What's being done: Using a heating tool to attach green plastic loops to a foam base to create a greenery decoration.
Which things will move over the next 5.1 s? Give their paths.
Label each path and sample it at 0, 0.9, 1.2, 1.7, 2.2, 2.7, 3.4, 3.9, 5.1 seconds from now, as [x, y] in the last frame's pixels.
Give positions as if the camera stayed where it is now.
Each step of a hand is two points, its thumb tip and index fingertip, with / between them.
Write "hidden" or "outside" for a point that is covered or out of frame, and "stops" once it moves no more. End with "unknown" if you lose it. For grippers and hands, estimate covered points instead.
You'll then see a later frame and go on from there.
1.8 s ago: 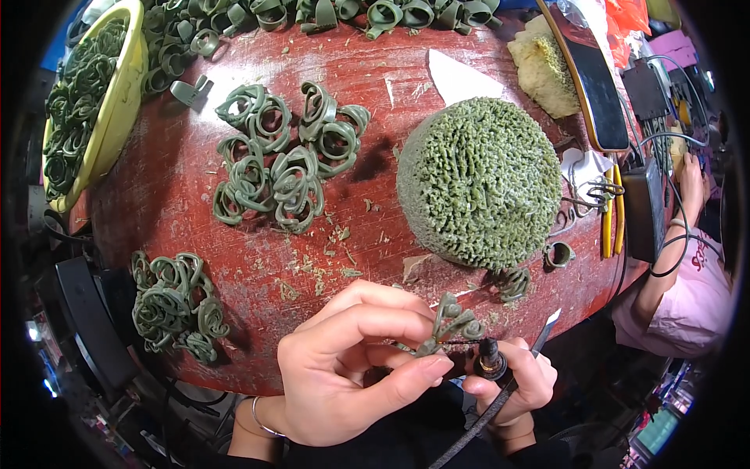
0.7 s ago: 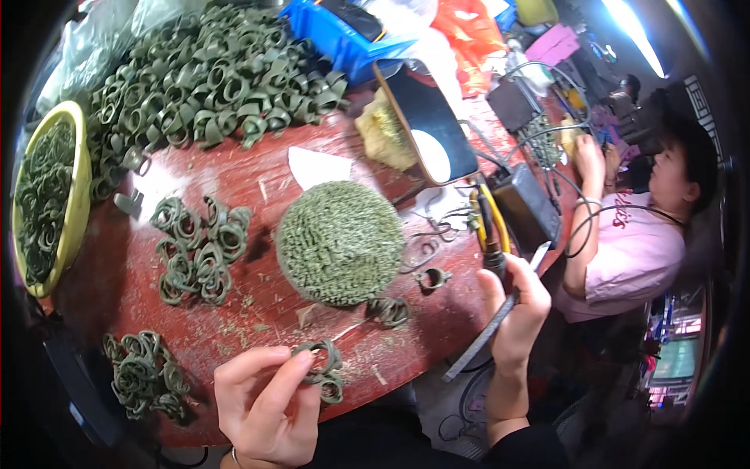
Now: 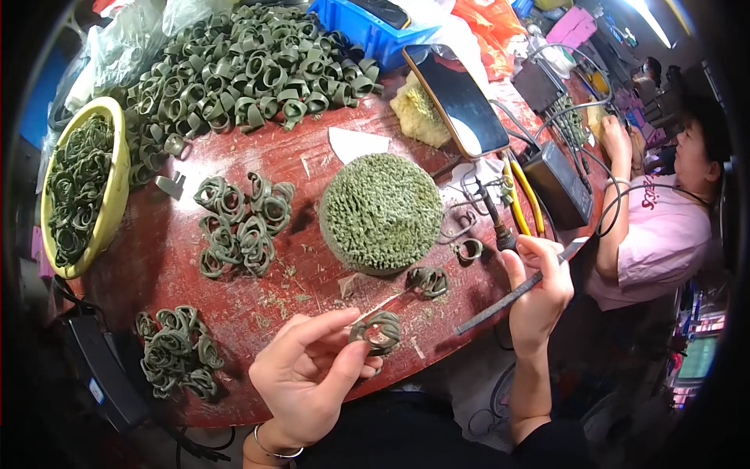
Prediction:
green plastic loop piece: [376, 334] [381, 351] [383, 357] [385, 370] [392, 371] [390, 361] [398, 353] [392, 353] [389, 352]
long flat metal blade tool: [526, 285] [483, 365] [503, 368] [509, 350] [516, 338] [442, 374] [500, 358] [495, 367] [493, 359]
left hand: [359, 344]/[350, 310] [357, 345]/[376, 319] [358, 349]/[382, 335] [367, 355]/[387, 349] [374, 359]/[395, 348] [369, 361]/[383, 330] [377, 373]/[371, 344] [372, 366]/[368, 343] [372, 366]/[363, 340]
right hand: [505, 258]/[526, 245] [452, 383]/[437, 345] [427, 383]/[424, 361] [436, 374]/[432, 353] [442, 374]/[437, 346] [407, 377]/[404, 354] [471, 352]/[459, 314] [479, 392]/[453, 363] [496, 376]/[452, 363]

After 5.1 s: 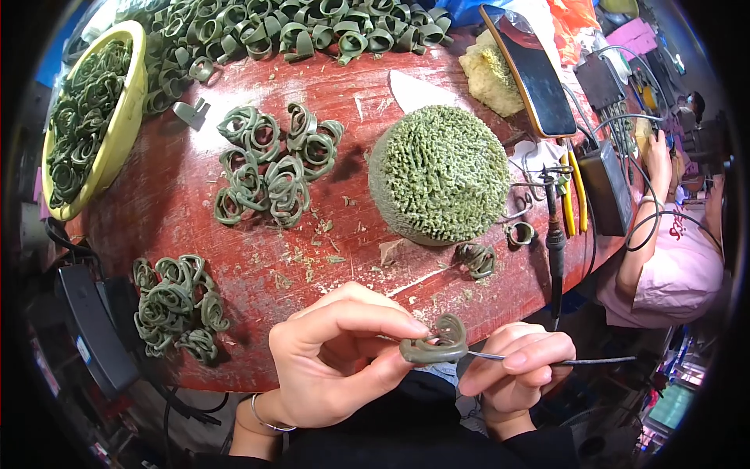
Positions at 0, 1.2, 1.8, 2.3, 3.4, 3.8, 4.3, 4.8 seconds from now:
green plastic loop piece: [437, 341] [440, 348] [434, 354] [446, 348] [453, 362] stops
long flat metal blade tool: [546, 362] [537, 344] [535, 351] [541, 344] [545, 331] stops
left hand: [412, 354]/[409, 324] [426, 358]/[410, 334] [434, 358]/[412, 326] [427, 361]/[418, 334] [427, 367]/[438, 342] [439, 367]/[426, 338] [441, 368]/[427, 342] unknown
right hand: [546, 382]/[501, 361] [527, 358]/[476, 355] [527, 369]/[478, 359] [554, 356]/[490, 359] [569, 337]/[506, 352] [548, 342]/[489, 351] [539, 346]/[486, 354] [533, 356]/[483, 361]

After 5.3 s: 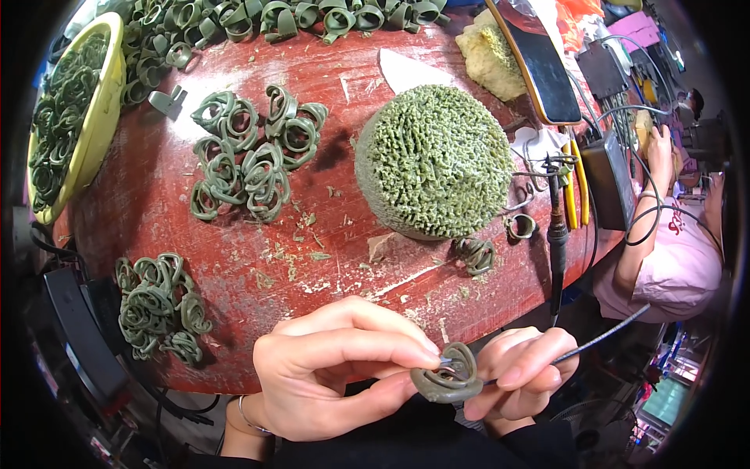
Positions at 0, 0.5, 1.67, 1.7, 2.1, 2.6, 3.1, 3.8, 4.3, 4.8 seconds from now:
green plastic loop piece: [448, 375] [447, 379] [446, 378] [445, 378] [444, 376] [443, 359] [441, 363] [435, 360] [433, 356] [431, 346]
long flat metal blade tool: [557, 359] [555, 360] [545, 340] [544, 340] [544, 363] [541, 375] [538, 377] [547, 368] [537, 384] [542, 383]
left hand: [422, 378]/[432, 351] [409, 377]/[434, 356] [446, 387]/[422, 355] [446, 387]/[422, 355] [423, 375]/[415, 348] [436, 368]/[417, 340] [410, 374]/[419, 343] [430, 363]/[402, 346] [417, 361]/[396, 349] [414, 354]/[390, 342]
right hand: [564, 377]/[494, 373] [567, 375]/[496, 375] [531, 359]/[475, 366] [529, 360]/[475, 365] [533, 398]/[492, 373] [533, 392]/[497, 362] [531, 402]/[491, 372] [551, 390]/[502, 364] [506, 411]/[488, 363] [533, 404]/[507, 359]

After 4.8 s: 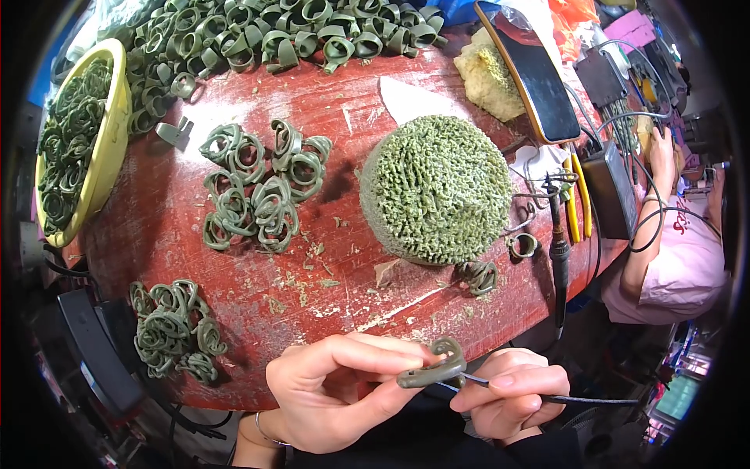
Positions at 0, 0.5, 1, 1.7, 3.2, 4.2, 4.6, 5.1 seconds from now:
green plastic loop piece: [435, 366] [434, 374] [437, 387] [437, 382] [437, 363] [421, 384] [416, 387] [419, 378]
long flat metal blade tool: [539, 397] [538, 377] [535, 361] [529, 385] [515, 388] [541, 383] [522, 378] [514, 363]
left hand: [419, 374]/[396, 362] [425, 379]/[399, 365] [427, 392]/[408, 370] [423, 383]/[412, 368] [416, 383]/[404, 360] [438, 372]/[411, 349] [428, 368]/[408, 351] [432, 365]/[417, 349]
right hand: [531, 418]/[507, 376] [533, 399]/[491, 375] [534, 388]/[472, 383] [518, 418]/[487, 390] [483, 399]/[496, 360] [507, 381]/[484, 361] [502, 394]/[476, 372] [510, 377]/[471, 368]

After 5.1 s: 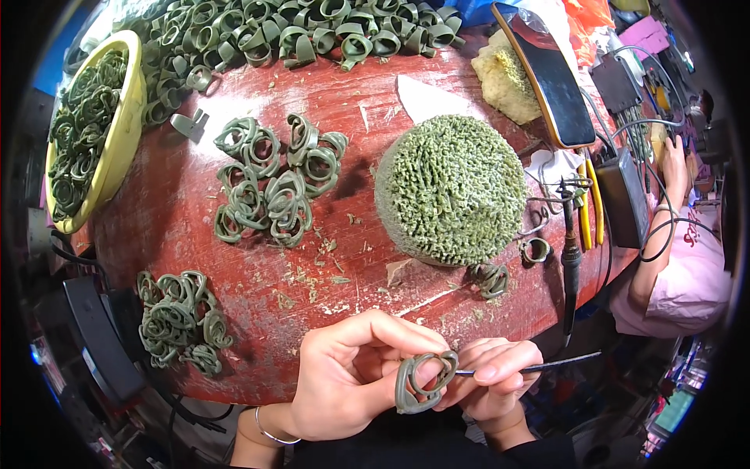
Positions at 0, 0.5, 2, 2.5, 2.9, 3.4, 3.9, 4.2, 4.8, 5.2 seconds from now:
green plastic loop piece: [424, 380] [425, 374] [428, 369] [425, 361] [422, 360] [423, 366] [445, 392] [435, 376] [432, 365] [435, 361]
long flat metal blade tool: [521, 369] [520, 365] [518, 377] [520, 373] [518, 376] [521, 378] [540, 344] [539, 344] [539, 341] [540, 353]
left hand: [439, 367]/[425, 350] [435, 359]/[425, 344] [432, 353]/[418, 344] [424, 346]/[413, 342] [426, 343]/[412, 342] [430, 348]/[413, 340] [447, 378]/[452, 354] [450, 368]/[449, 342] [447, 353]/[452, 337] [448, 353]/[457, 337]
right hand: [516, 383]/[477, 372] [514, 379]/[477, 367] [494, 394]/[468, 368] [495, 384]/[479, 358] [498, 396]/[467, 369] [494, 397]/[465, 369] [514, 355]/[477, 337] [548, 355]/[501, 344] [542, 358]/[492, 345] [530, 369]/[487, 349]

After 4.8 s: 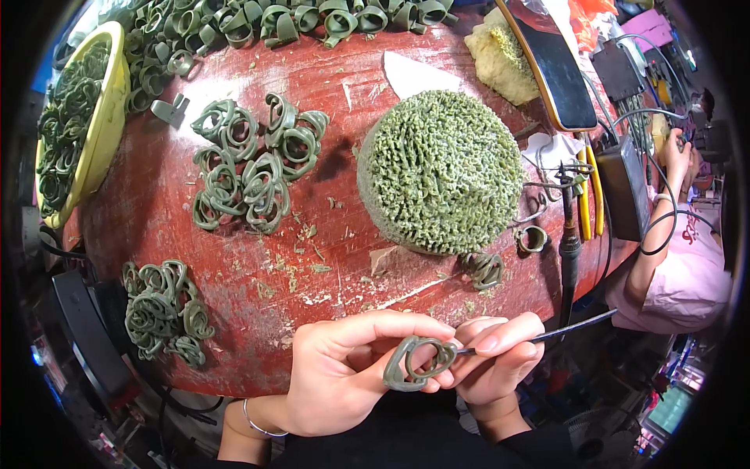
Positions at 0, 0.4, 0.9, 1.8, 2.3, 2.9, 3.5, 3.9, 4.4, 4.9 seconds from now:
green plastic loop piece: [418, 362] [422, 358] [413, 356] [421, 375] [425, 379] [425, 382] [426, 370] [429, 365] [423, 367] [419, 371]
long flat metal blade tool: [534, 339] [536, 352] [533, 349] [548, 398] [537, 405] [535, 424] [506, 432] [478, 425] [518, 431] [557, 387]
left hand: [434, 351]/[441, 332] [435, 351]/[447, 332] [417, 356]/[440, 329] [410, 362]/[421, 328] [404, 366]/[424, 337] [401, 372]/[423, 352] [401, 364]/[424, 351] [405, 363]/[422, 348] [398, 361]/[416, 345] [397, 361]/[420, 332]
right hand: [537, 358]/[484, 341] [524, 370]/[479, 346] [516, 359]/[473, 338] [485, 413]/[479, 381] [460, 408]/[474, 378] [462, 434]/[472, 393] [430, 416]/[442, 388] [431, 398]/[449, 383] [453, 416]/[466, 394] [516, 349]/[517, 319]

